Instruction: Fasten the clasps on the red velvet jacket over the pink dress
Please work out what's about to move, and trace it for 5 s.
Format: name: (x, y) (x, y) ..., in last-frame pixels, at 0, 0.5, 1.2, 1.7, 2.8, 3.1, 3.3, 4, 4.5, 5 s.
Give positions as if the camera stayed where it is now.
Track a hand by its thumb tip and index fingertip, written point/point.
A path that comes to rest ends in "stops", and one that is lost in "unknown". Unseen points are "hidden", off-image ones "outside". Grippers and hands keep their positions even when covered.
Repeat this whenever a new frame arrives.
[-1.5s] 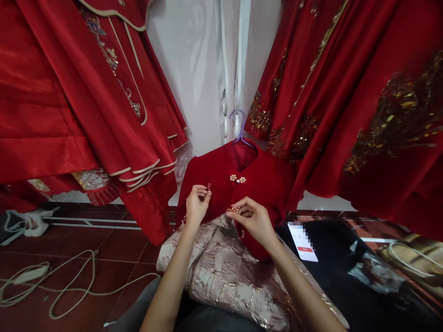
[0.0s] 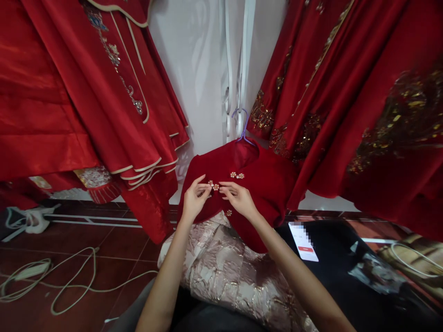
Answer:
left hand: (211, 188)/(207, 177) (203, 208)/(207, 201) (198, 199)/(197, 192) (211, 215)/(206, 215) (220, 217)/(217, 216) (223, 220)/(221, 216) (224, 220)/(221, 215) (223, 221)/(223, 218) (195, 212)/(189, 205) (223, 222)/(222, 221)
right hand: (222, 190)/(219, 185) (234, 217)/(234, 215) (236, 222)/(239, 218) (251, 211)/(255, 207) (232, 214)/(233, 214) (229, 216)/(229, 217) (229, 216)/(228, 216) (229, 216)/(227, 216) (250, 202)/(249, 201) (227, 221)/(228, 216)

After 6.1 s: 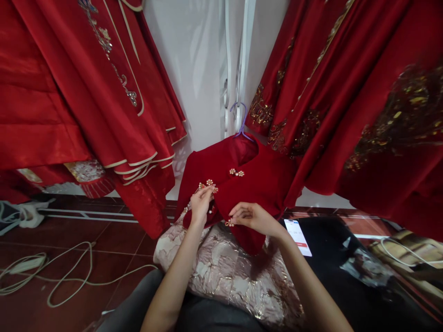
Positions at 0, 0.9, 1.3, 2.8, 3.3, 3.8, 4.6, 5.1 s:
red velvet jacket: (235, 187) (238, 189) (238, 190) (225, 164) (174, 208) (199, 227) stops
pink brocade dress: (228, 269) (228, 269) (228, 269) (234, 245) (237, 249) (244, 248) stops
left hand: (214, 187)/(214, 186) (239, 178)/(239, 175) (241, 176)/(239, 174) (185, 152)/(186, 157) (183, 206)/(181, 204) (215, 177)/(216, 176) (187, 171)/(182, 175) (235, 173)/(232, 175)
right hand: (231, 221)/(230, 217) (248, 234)/(246, 229) (247, 229)/(246, 225) (273, 171)/(278, 174) (282, 159)/(280, 166) (283, 157)/(286, 157) (299, 178)/(295, 179) (284, 182)/(282, 182)

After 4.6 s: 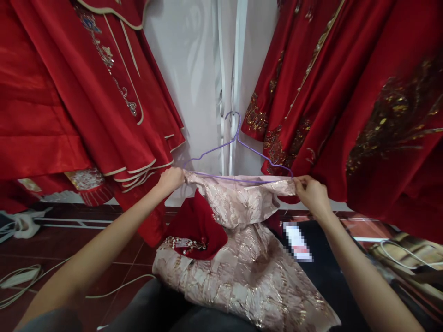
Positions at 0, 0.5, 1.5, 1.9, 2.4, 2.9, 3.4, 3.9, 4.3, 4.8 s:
red velvet jacket: (195, 230) (195, 230) (195, 230) (195, 230) (195, 230) (195, 230) (195, 230) (191, 231) (178, 194) (217, 159)
left hand: (186, 177)/(181, 181) (232, 178)/(230, 180) (239, 201)/(237, 201) (240, 201)/(239, 201) (196, 168)/(193, 167) (184, 173)/(184, 174) (202, 156)/(202, 154) (201, 204)/(193, 206) (204, 154)/(204, 154) (214, 140)/(218, 139)
right hand: (296, 182)/(292, 183) (280, 186)/(278, 187) (309, 177)/(306, 177) (294, 163)/(290, 161) (273, 162)/(273, 159) (274, 161)/(275, 160) (270, 164)/(272, 162) (270, 161)/(270, 161) (269, 158)/(273, 164) (246, 154)/(241, 166)

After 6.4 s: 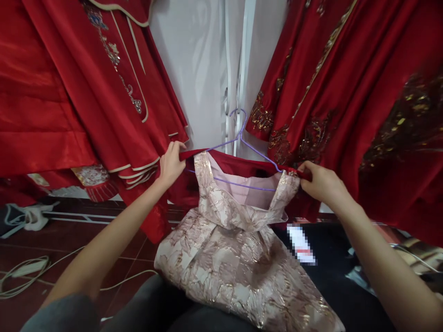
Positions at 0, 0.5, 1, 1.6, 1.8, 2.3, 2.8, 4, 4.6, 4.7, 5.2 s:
red velvet jacket: (234, 165) (233, 165) (238, 164) (244, 169) (242, 172) (239, 176) (237, 178) (236, 183) stops
left hand: (185, 158)/(188, 150) (196, 143)/(198, 139) (209, 153)/(210, 154) (205, 158)/(205, 161) (205, 157)/(205, 160) (225, 161)/(222, 158) (229, 178)/(226, 171) (235, 181)/(234, 179) (235, 180)/(236, 181) (235, 180)/(236, 181) (228, 179)/(235, 180)
right hand: (302, 179)/(300, 174) (305, 175)/(299, 172) (303, 179)/(303, 169) (258, 177)/(265, 177) (231, 181)/(237, 181) (242, 184)/(243, 180) (237, 184)/(241, 174) (237, 178)/(242, 177) (237, 178)/(244, 175) (238, 178)/(244, 175) (230, 206)/(242, 182)

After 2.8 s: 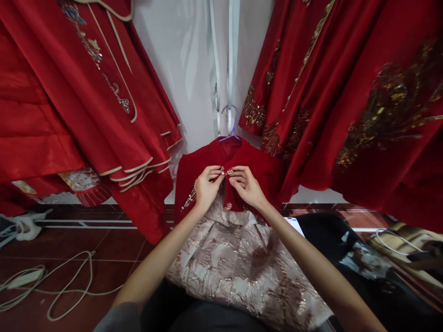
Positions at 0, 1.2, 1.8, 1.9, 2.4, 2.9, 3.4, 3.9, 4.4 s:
red velvet jacket: (231, 175) (230, 180) (230, 181) (230, 182) (230, 180) (230, 175) (230, 181) (229, 188) (229, 188)
left hand: (223, 175)/(220, 168) (230, 178)/(228, 176) (230, 177)/(231, 178) (229, 177)/(231, 178) (223, 177)/(229, 177) (226, 183)/(231, 184) unknown
right hand: (232, 181)/(235, 171) (231, 175)/(236, 173) (231, 175)/(238, 171) (232, 175)/(238, 171) (226, 203)/(236, 179) (261, 189)/(259, 184) (255, 203)/(246, 182) (240, 203)/(237, 200) (230, 210)/(232, 203)

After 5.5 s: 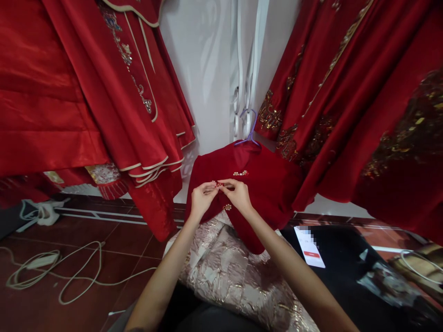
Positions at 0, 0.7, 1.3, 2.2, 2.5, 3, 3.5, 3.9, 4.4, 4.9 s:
left hand: (219, 189)/(217, 185) (200, 204)/(208, 199) (212, 218)/(210, 215) (225, 219)/(225, 215) (225, 217)/(225, 217) (224, 218)/(225, 217) (223, 219)/(225, 216) (223, 219)/(226, 216) (222, 211)/(223, 211) (226, 221)/(228, 219)
right hand: (221, 187)/(219, 183) (242, 207)/(236, 201) (233, 218)/(237, 215) (232, 219)/(238, 213) (232, 217)/(232, 213) (231, 216)/(230, 213) (228, 216)/(229, 215) (229, 215)/(229, 214) (252, 204)/(249, 202) (236, 224)/(234, 216)

